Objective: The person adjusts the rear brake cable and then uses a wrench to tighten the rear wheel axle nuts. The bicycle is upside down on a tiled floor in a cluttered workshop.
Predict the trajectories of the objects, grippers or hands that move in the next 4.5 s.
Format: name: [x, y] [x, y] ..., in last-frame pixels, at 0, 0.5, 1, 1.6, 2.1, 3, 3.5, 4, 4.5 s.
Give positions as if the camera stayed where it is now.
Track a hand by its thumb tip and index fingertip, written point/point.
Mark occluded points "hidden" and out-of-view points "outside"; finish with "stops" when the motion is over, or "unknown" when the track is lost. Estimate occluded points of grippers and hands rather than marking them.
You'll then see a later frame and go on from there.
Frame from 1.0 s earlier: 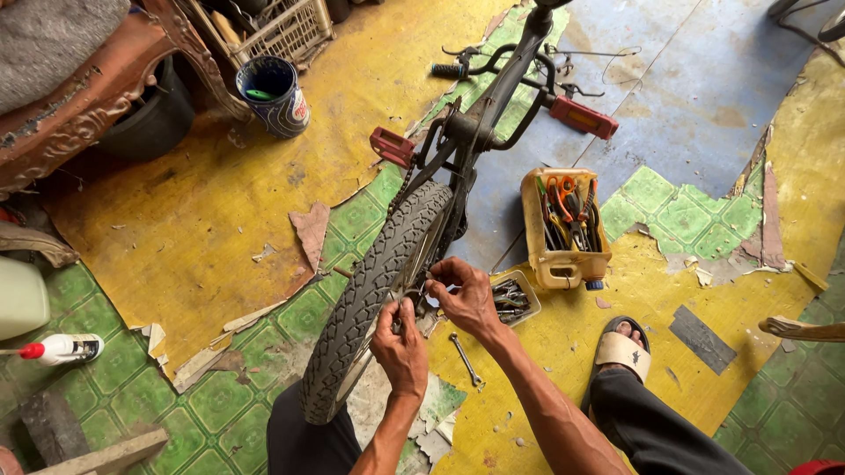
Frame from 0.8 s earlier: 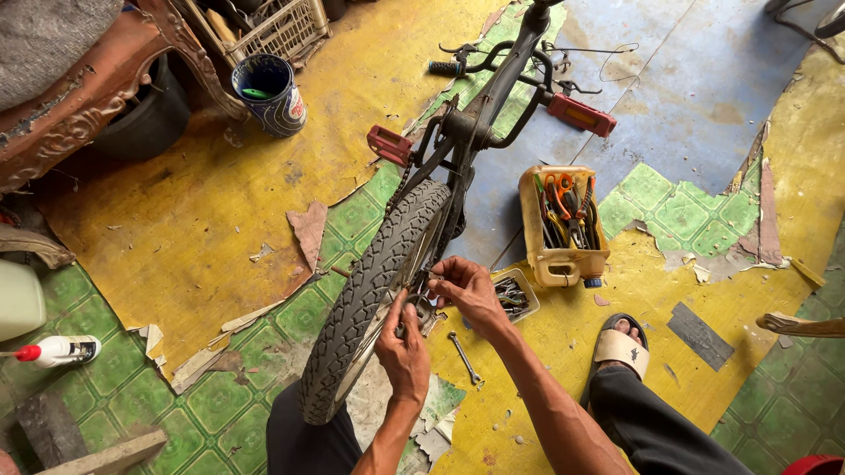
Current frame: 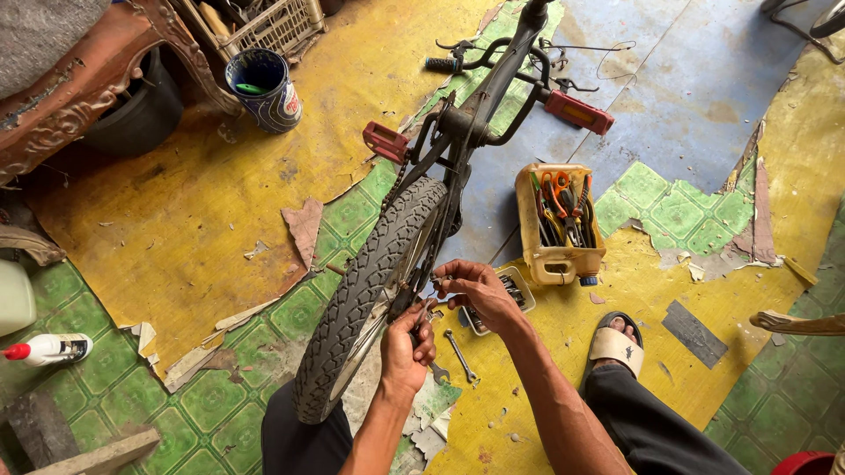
black bicycle with red pedals: [436, 179] [437, 180] [437, 179] [443, 166] [429, 169] [409, 179] [408, 179] [430, 178] [463, 173]
left hand: [418, 312]/[430, 306] [422, 311]/[433, 304] [435, 316]/[419, 302] [391, 278]/[348, 247] [390, 272]/[361, 244] [379, 296]/[349, 269] [377, 299]/[347, 272] [373, 301]/[344, 277] [382, 286]/[351, 263]
right hand: [444, 283]/[438, 277] [450, 269]/[443, 266] [435, 271]/[435, 261] [429, 235]/[448, 230] [432, 226]/[441, 224] [413, 225]/[423, 232] [412, 222]/[420, 230] [433, 221]/[439, 234] [494, 221]/[502, 230]

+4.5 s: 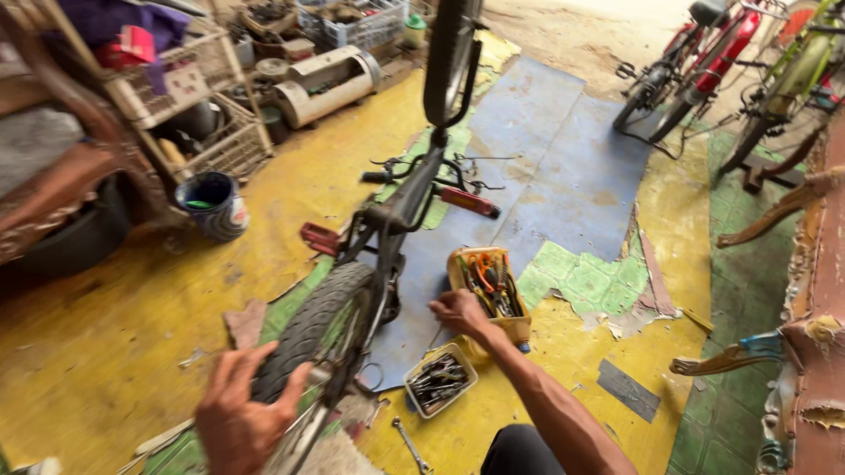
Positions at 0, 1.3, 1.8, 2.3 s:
black bicycle with red pedals: [374, 253] [389, 247] [380, 259] [367, 266]
metal hand tool: hidden hidden [497, 285] [512, 302]
left hand: [303, 366]/[271, 345] [302, 375]/[273, 350] [309, 390]/[278, 368] [314, 384]/[277, 363]
right hand: [422, 300]/[432, 308] [485, 284]/[501, 265] [488, 275]/[496, 284] [510, 280]/[509, 278]

